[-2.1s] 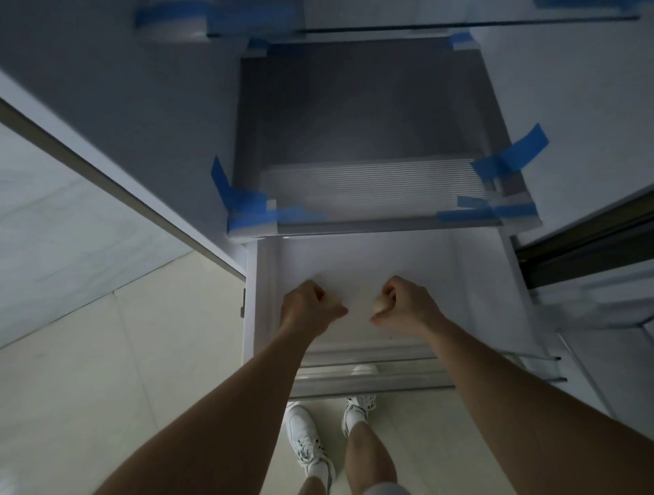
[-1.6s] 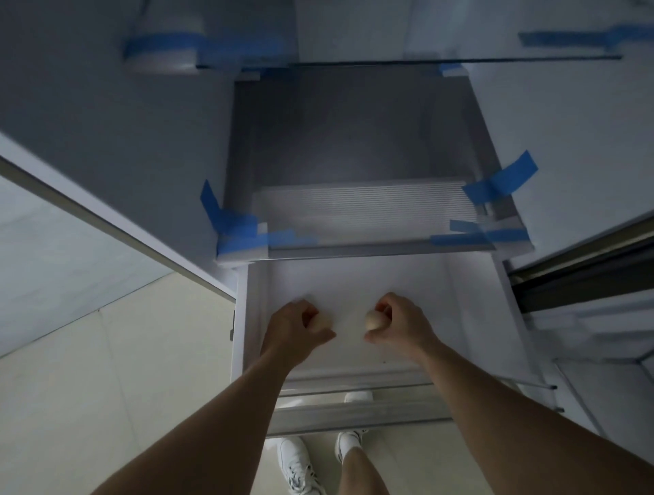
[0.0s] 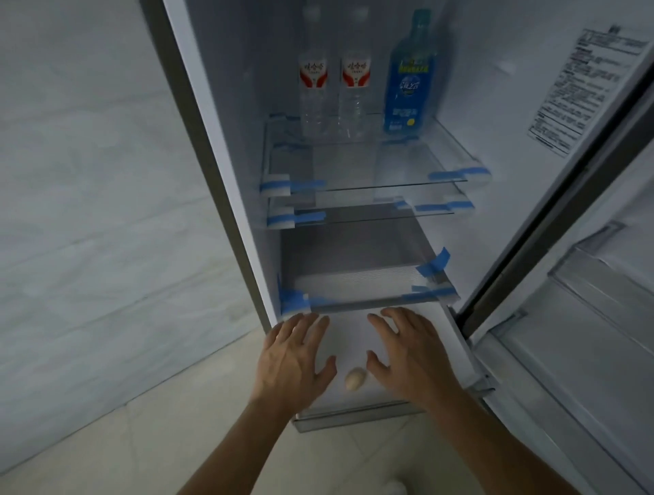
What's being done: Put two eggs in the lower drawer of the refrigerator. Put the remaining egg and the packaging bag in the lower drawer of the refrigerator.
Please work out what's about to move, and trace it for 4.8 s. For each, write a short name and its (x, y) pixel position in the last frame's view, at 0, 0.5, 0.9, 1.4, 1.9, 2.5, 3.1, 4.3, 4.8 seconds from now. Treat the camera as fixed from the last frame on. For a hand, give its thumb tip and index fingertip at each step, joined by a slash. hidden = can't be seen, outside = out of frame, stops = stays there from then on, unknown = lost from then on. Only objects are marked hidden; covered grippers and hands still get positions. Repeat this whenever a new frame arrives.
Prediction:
left hand: (336, 360)/(323, 327) (436, 315)/(423, 283) (497, 346)/(499, 313) outside unknown
right hand: (369, 357)/(376, 325) (457, 323)/(468, 294) (519, 362)/(536, 334) outside unknown

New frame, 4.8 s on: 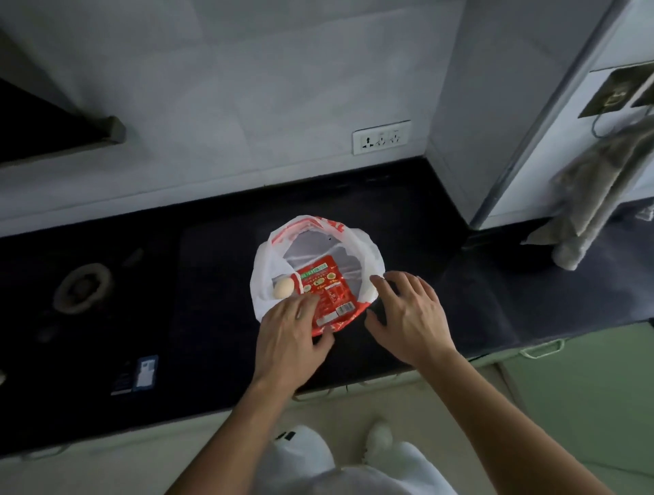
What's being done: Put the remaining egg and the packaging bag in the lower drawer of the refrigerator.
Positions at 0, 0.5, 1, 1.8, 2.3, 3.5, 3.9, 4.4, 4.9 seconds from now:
light brown egg: (283, 288) (283, 288) (285, 285) (277, 287) (287, 267) (196, 376) outside outside hidden
red food packet: (325, 291) (325, 291) (321, 290) (324, 296) (349, 263) (271, 318) (234, 443) outside outside
left hand: (332, 331)/(317, 299) (293, 300)/(284, 283) (295, 289)/(284, 282) (293, 287)/(280, 284) (307, 265)/(298, 264) (218, 354)/(210, 359) outside outside unknown
right hand: (369, 309)/(379, 287) (344, 292)/(352, 271) (327, 288)/(342, 277) (317, 296)/(336, 281) (347, 262)/(348, 258) (265, 315)/(265, 300) (223, 454)/(218, 435) outside outside

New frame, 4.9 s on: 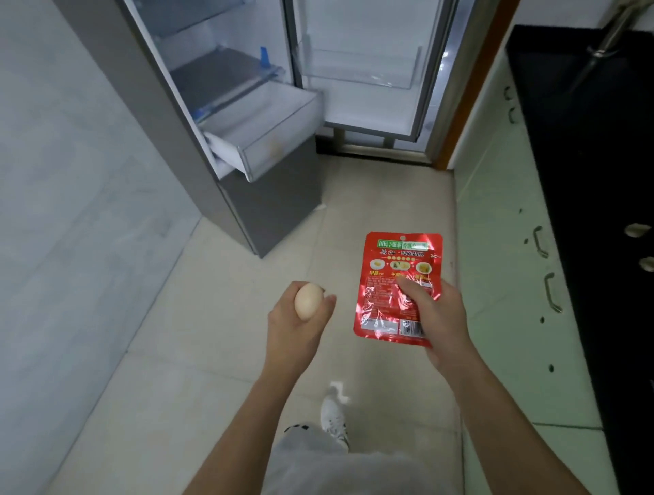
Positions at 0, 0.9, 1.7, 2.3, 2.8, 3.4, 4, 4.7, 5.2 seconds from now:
light brown egg: (308, 300) (268, 114) (250, 67) (218, 55) (229, 98) (251, 135) (253, 138) (257, 133) (257, 133)
red food packet: (399, 288) (329, 131) (301, 81) (269, 62) (275, 85) (277, 97) (279, 97) (277, 93) (258, 83)
left hand: (329, 296)/(319, 297) (283, 123)/(275, 128) (261, 81)/(255, 83) (228, 67)/(223, 72) (238, 109)/(232, 112) (261, 144)/(250, 146) (263, 148)/(252, 148) (257, 137)/(241, 140) (230, 99)/(214, 90)
right hand: (397, 281)/(403, 273) (326, 114)/(328, 114) (296, 69)/(298, 68) (263, 49)/(264, 51) (269, 74)/(272, 78) (273, 89)/(274, 91) (274, 87)/(275, 92) (271, 82)/(273, 88) (255, 77)/(255, 73)

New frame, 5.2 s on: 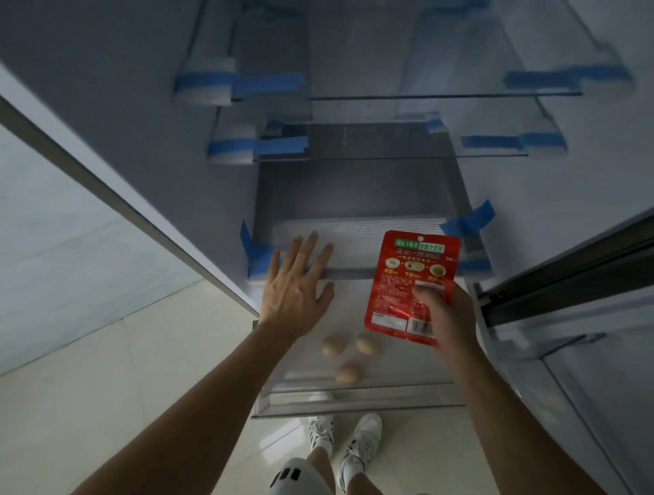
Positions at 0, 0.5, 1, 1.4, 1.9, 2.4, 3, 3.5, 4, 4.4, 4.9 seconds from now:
red food packet: (412, 287) (368, 218) (366, 217) (370, 194) stops
clear plastic refrigerator drawer: (370, 345) (370, 345) (370, 345) (370, 345) (370, 345) (370, 345) (378, 341) (371, 322) (366, 290) (364, 280) (359, 279)
left hand: (334, 282)/(328, 242) (337, 289)/(327, 241) (340, 292)/(328, 240) (334, 293)/(327, 240) (336, 294)/(328, 243) (362, 412)/(345, 353) (355, 414)/(343, 355) (347, 379)/(334, 324) (344, 316)/(330, 261) (344, 293)/(333, 243) (342, 279)/(332, 231)
right hand: (410, 290)/(417, 281) (365, 215)/(376, 209) (354, 256)/(363, 226) (355, 230)/(364, 202) (371, 263)/(380, 226) (421, 379)/(428, 339) (402, 412)/(411, 356) (395, 378)/(411, 324) (386, 319)/(405, 265) (386, 297)/(401, 248) (384, 284)/(401, 235)

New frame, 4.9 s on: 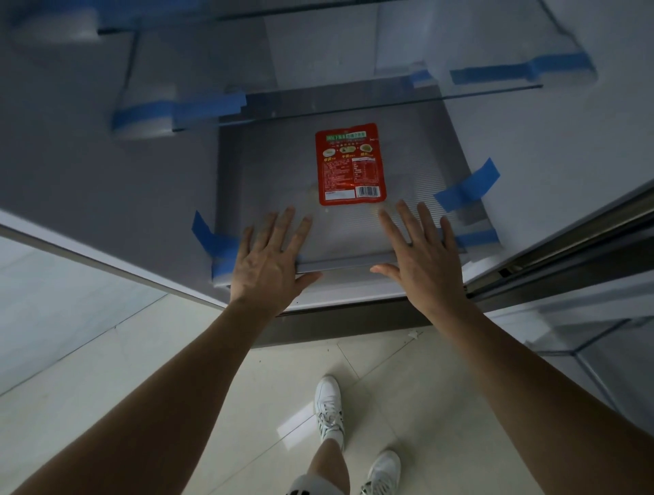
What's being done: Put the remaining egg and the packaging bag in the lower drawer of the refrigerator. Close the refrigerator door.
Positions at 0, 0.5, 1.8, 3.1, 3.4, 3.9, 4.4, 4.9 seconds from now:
clear plastic refrigerator drawer: (349, 265) (343, 250) (343, 250) (343, 250) (343, 250) (343, 250) hidden hidden
refrigerator door: (603, 357) (603, 357) (603, 357) outside hidden outside (551, 68) outside
left hand: (322, 269)/(305, 214) (329, 279)/(308, 215) outside outside outside unknown
right hand: (373, 270)/(389, 211) (371, 272)/(386, 207) outside unknown

